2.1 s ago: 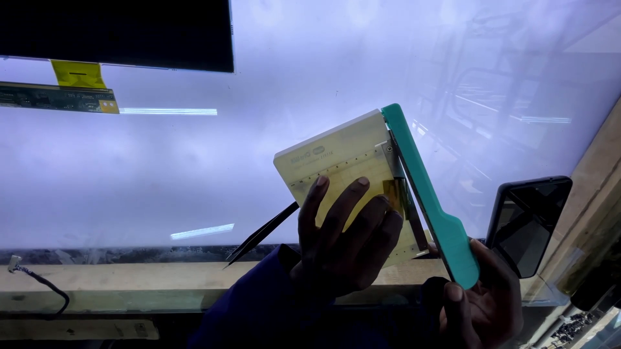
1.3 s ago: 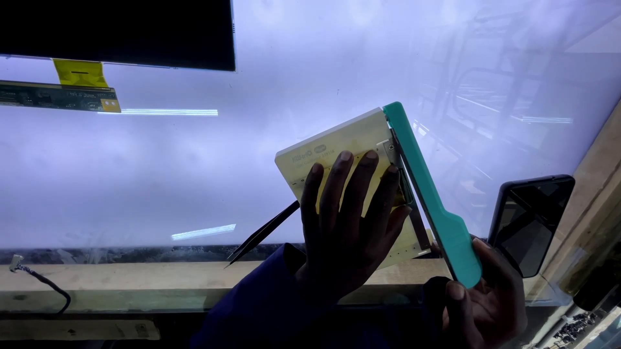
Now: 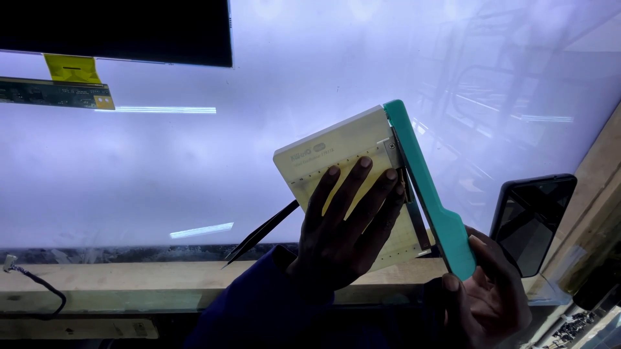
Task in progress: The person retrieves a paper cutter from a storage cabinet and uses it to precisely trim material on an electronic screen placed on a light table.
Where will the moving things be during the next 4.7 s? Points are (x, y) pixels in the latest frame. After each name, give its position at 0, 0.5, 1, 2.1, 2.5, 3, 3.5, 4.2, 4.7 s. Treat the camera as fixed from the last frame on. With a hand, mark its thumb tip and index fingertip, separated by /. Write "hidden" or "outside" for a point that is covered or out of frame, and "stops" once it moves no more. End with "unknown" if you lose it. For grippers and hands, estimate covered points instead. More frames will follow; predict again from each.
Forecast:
cream paper cutter with teal handle: (367, 186) (367, 186) (369, 186) (377, 199) (377, 199) (376, 202) (420, 184) (416, 203) (436, 209)
small amber flex film piece: (406, 191) (404, 191) (404, 197) (402, 304) hidden hidden hidden hidden (442, 264)
black tweezers: (261, 232) (261, 232) (261, 232) (261, 232) (261, 232) (209, 211) (209, 199) stops
left hand: (388, 201)/(402, 187) (388, 199)/(398, 187) (394, 205)/(399, 199) (415, 345)/(399, 289) (358, 325)/(348, 300) (326, 206)/(316, 157) (354, 270)/(326, 212) (360, 226)/(343, 216) (397, 267)/(383, 256)
right hand: (453, 275)/(479, 243) (454, 278)/(481, 246) (471, 292)/(500, 257) (433, 297)/(418, 278) (426, 300)/(394, 284) (397, 291)/(387, 261) (517, 253)/(528, 192) (511, 203)/(515, 159) (444, 289)/(442, 223)

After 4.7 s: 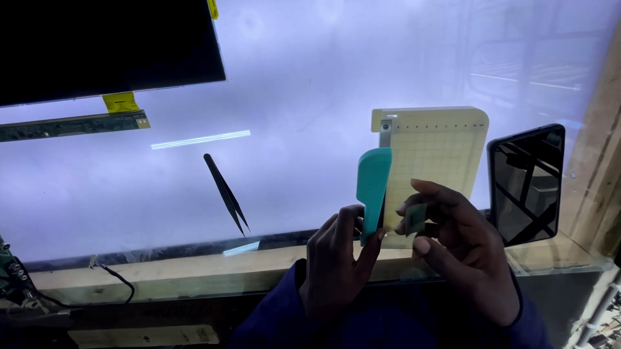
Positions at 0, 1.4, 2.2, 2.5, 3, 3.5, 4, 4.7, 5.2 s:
cream paper cutter with teal handle: (419, 176) (420, 175) (421, 166) (425, 166) (425, 162) (426, 162) (425, 162) stops
small amber flex film piece: (415, 218) (407, 243) (387, 205) (390, 201) (391, 196) (391, 200) stops
left hand: (382, 230)/(368, 221) (403, 244)/(403, 235) (363, 213)/(346, 187) (362, 214)/(355, 194) (371, 214)/(368, 181) (366, 208)/(349, 173) (369, 222)/(347, 204) (368, 225)/(336, 207) (368, 225)/(336, 207)
right hand: (417, 239)/(414, 183) (424, 252)/(416, 209) (387, 208)/(399, 202) (397, 203)/(406, 196) (384, 198)/(391, 191) (389, 199)/(391, 195) (389, 200)/(387, 195) stops

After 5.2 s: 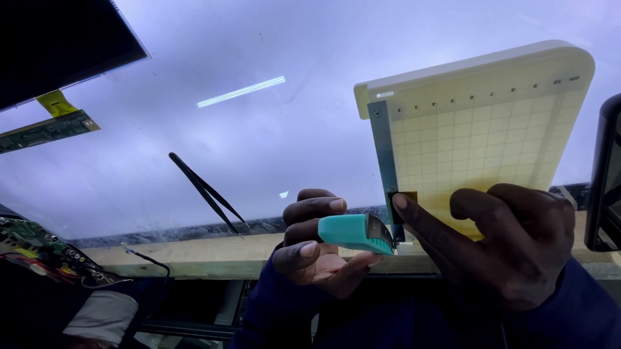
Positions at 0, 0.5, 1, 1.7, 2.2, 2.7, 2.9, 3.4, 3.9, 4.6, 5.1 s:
left hand: (372, 251)/(311, 247) (372, 251)/(311, 248) (373, 252)/(311, 250) (395, 236)/(337, 191) (393, 225)/(362, 201) (396, 224)/(366, 203) (398, 226)/(366, 200) (397, 227)/(368, 208) (396, 225)/(369, 208) (398, 229)/(380, 209) (396, 226)/(377, 209)
right hand: (406, 206)/(403, 204) (407, 204)/(402, 206) (410, 207)/(404, 207) (414, 211)/(408, 204) (411, 214)/(407, 205) (424, 221)/(417, 216) (428, 222)/(416, 217) (419, 219)/(416, 218) (433, 228)/(414, 215) (433, 223)/(415, 215) (423, 218)/(416, 217)

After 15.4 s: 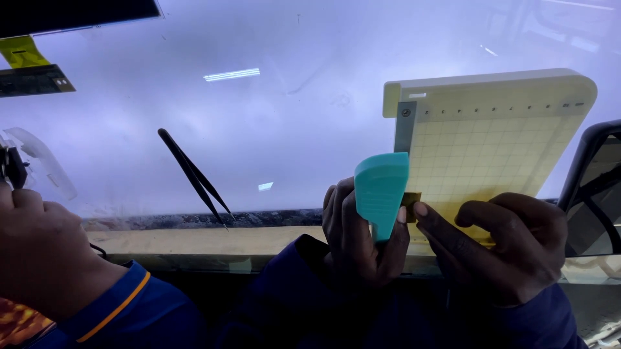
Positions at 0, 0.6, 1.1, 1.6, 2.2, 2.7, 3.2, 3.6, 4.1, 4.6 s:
cream paper cutter with teal handle: (472, 157) (472, 158) (470, 169) hidden hidden hidden (421, 213) (479, 202) (470, 174) (470, 167)
small amber flex film piece: (411, 205) (412, 206) (414, 210) hidden hidden hidden (425, 193) stops
left hand: (397, 210)/(385, 200) (397, 211)/(386, 204) (398, 219)/(386, 201) outside/(244, 335) unknown
right hand: (429, 207)/(424, 210) (429, 209)/(426, 210) (435, 218)/(431, 217) outside outside outside outside (468, 238)/(455, 222) (453, 235)/(439, 218) (435, 222)/(427, 213)

